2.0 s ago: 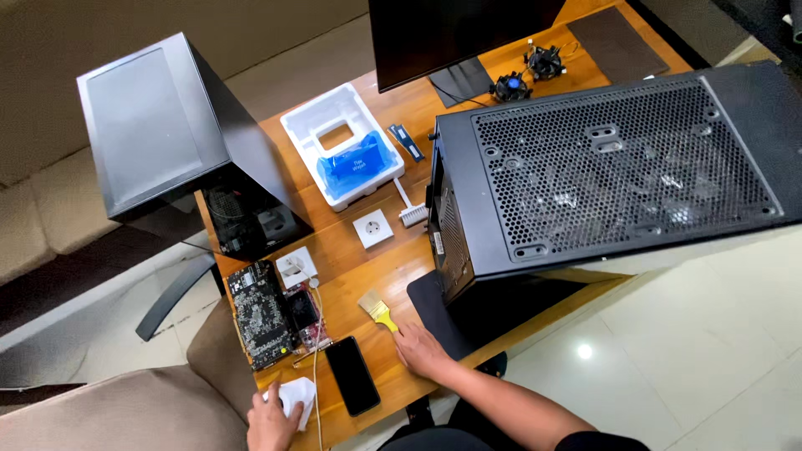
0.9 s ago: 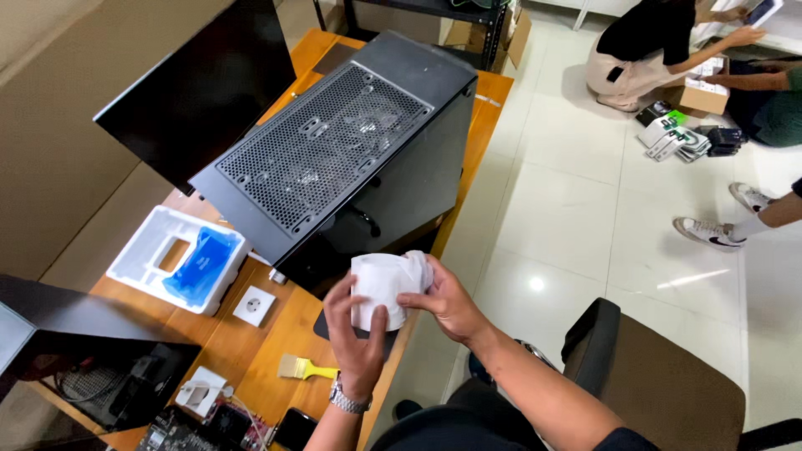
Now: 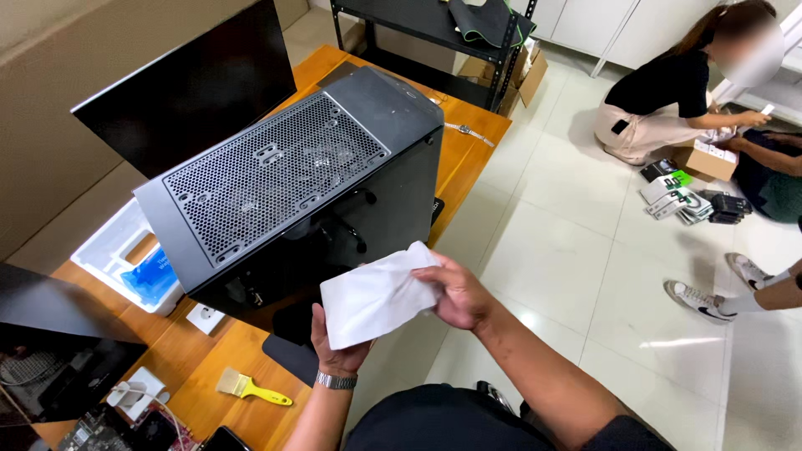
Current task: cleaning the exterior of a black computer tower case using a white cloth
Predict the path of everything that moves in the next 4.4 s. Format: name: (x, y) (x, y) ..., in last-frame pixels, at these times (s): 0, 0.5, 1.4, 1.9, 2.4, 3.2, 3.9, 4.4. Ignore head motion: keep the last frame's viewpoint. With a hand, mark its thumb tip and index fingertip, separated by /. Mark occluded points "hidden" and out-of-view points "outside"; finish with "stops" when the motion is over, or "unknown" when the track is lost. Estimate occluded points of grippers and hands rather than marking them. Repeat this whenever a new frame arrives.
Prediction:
white toilet paper roll: (355, 308) (387, 290) (384, 269) (259, 400) outside outside hidden hidden
white tissue sheet: hidden hidden (470, 331) (449, 273) (434, 259) (411, 283) (416, 262) (416, 276)
left hand: (316, 303)/(360, 274) (366, 292)/(391, 260) (390, 286)/(365, 225) (279, 414)/(252, 385) outside (296, 363)/(281, 349) (387, 265)/(390, 264) (384, 270)/(383, 242)
right hand: (414, 275)/(402, 259) (540, 247)/(516, 230) (460, 335)/(486, 344) (450, 270)/(439, 280) (429, 247)/(443, 263) (406, 263)/(397, 252) (430, 263)/(424, 251) (449, 269)/(423, 263)

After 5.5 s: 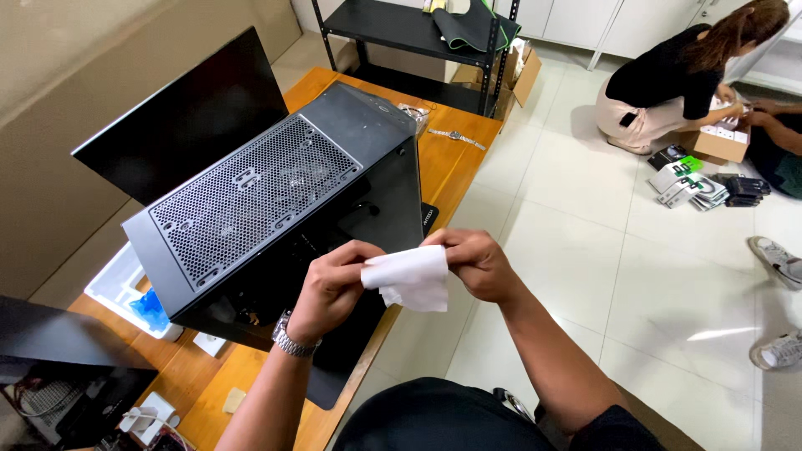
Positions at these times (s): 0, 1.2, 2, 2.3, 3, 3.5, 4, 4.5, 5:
white tissue sheet: (409, 277) (392, 175) (360, 196) (394, 179) (405, 167) (353, 202) (277, 264) (228, 305) (236, 315)
left hand: (368, 272)/(389, 275) (186, 311)/(178, 296) (169, 349)/(172, 290) (169, 349)/(169, 291) (168, 358)/(161, 293) (153, 363)/(158, 293) (145, 370)/(152, 295) (150, 370)/(160, 294) (150, 366)/(160, 293)
right hand: (434, 256)/(421, 264) (395, 199)/(400, 164) (325, 235)/(366, 188) (368, 190)/(403, 166) (378, 191)/(408, 157) (319, 240)/(351, 194) (231, 325)/(262, 262) (184, 358)/(199, 316) (210, 357)/(206, 329)

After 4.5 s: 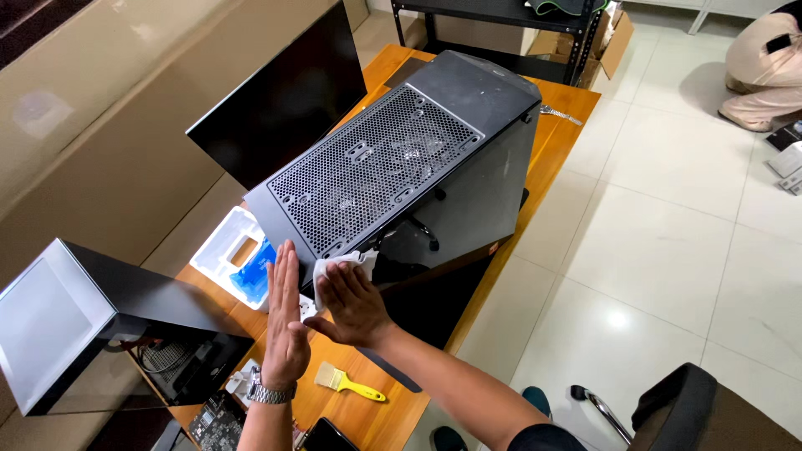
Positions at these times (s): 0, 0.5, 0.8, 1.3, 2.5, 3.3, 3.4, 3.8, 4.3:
white tissue sheet: (343, 272) (344, 284) (343, 283) (425, 219) (516, 194) (497, 188) (475, 187) (450, 231) (511, 220)
left hand: (296, 327)/(294, 255) (295, 324)/(294, 255) (299, 325)/(295, 254) (299, 326)/(294, 256) (301, 309)/(294, 254) (302, 325)/(312, 259) (303, 324)/(316, 259) (305, 328)/(319, 262) (302, 334)/(315, 270)
right hand: (302, 322)/(321, 281) (320, 323)/(320, 295) (313, 330)/(321, 294) (378, 268)/(415, 216) (496, 200)/(524, 191) (471, 209)/(502, 185) (441, 222)/(482, 184) (415, 259)/(452, 227) (492, 224)/(511, 216)

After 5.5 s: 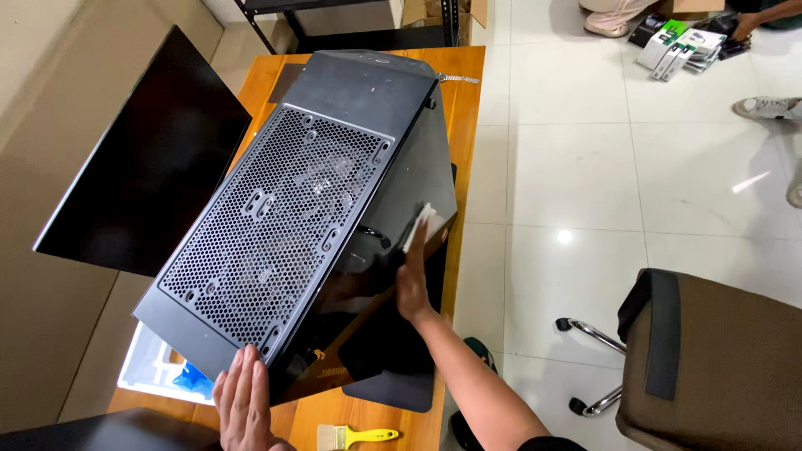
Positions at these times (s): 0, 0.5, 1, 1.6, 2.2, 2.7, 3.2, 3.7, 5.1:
white tissue sheet: (424, 225) (407, 170) (398, 181) (329, 298) (398, 267) (439, 246) (459, 219) (453, 193) (397, 345)
left hand: (281, 450)/(264, 366) outside/(263, 362) outside/(262, 361) outside/(262, 361) outside/(259, 363) outside/(256, 364) (251, 420)/(247, 377) (255, 413)/(250, 380) (380, 373)/(379, 354)
right hand: (404, 265)/(424, 223) (371, 247)/(399, 168) (357, 266)/(388, 178) (290, 409)/(305, 327) (359, 323)/(392, 261) (428, 248)/(442, 234) (455, 216)/(461, 209) (445, 205)/(456, 183) (422, 335)/(390, 317)

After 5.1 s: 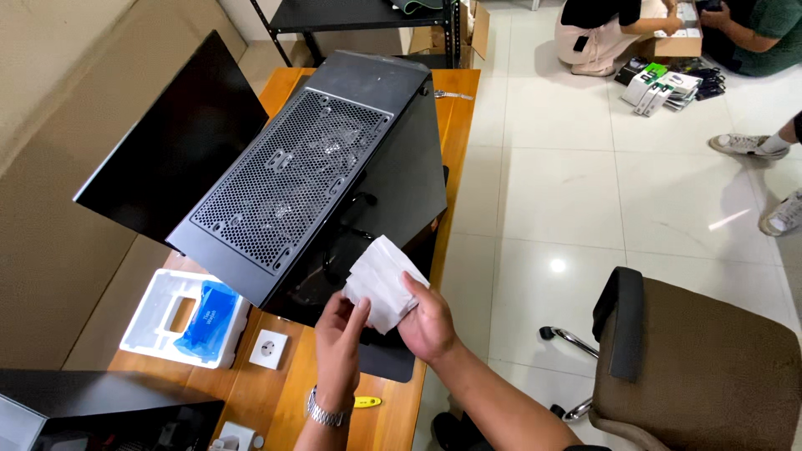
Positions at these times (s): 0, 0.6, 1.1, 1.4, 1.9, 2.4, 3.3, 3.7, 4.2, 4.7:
white tissue sheet: (382, 283) (412, 271) (436, 229) (430, 215) (379, 188) (298, 282) (320, 323) (334, 324) (336, 314) (415, 233)
left hand: (366, 301)/(367, 291) (391, 297)/(388, 286) (261, 358)/(225, 320) (267, 341)/(235, 287) (296, 346)/(253, 296) (286, 353)/(255, 297) (283, 360)/(258, 299) (284, 355)/(258, 297) (281, 352)/(254, 297) (284, 347)/(257, 297)
right hand: (403, 274)/(378, 264) (442, 268)/(422, 259) (423, 238)/(433, 227) (417, 235)/(428, 217) (364, 252)/(369, 204) (303, 356)/(284, 306) (332, 368)/(309, 340) (342, 361)/(326, 344) (338, 319)/(334, 311) (415, 229)/(418, 225)

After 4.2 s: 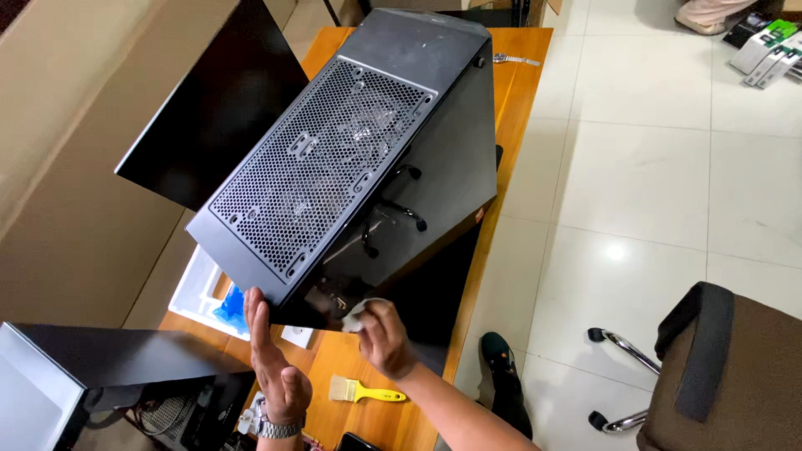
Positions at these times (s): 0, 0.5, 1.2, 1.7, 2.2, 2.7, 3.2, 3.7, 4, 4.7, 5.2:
white tissue sheet: (358, 316) (455, 227) (460, 173) (356, 238) (405, 136) (449, 77) (395, 156) (300, 298) (311, 296) (388, 327) (414, 312)
left hand: (286, 372)/(263, 305) (291, 364)/(267, 303) (295, 362)/(269, 306) (293, 364)/(269, 308) (286, 365)/(273, 308) (283, 362)/(271, 312) (284, 370)/(270, 316) (278, 381)/(269, 310) (269, 393)/(267, 306) (280, 394)/(267, 307) (276, 380)/(269, 304)
right hand: (361, 321)/(357, 312) (455, 222)/(459, 218) (441, 199)/(463, 176) (326, 310)/(343, 248) (378, 211)/(403, 141) (428, 141)/(444, 79) (355, 250)/(386, 167) (276, 372)/(275, 314) (270, 378)/(288, 309) (347, 357)/(382, 323) (398, 318)/(410, 305)

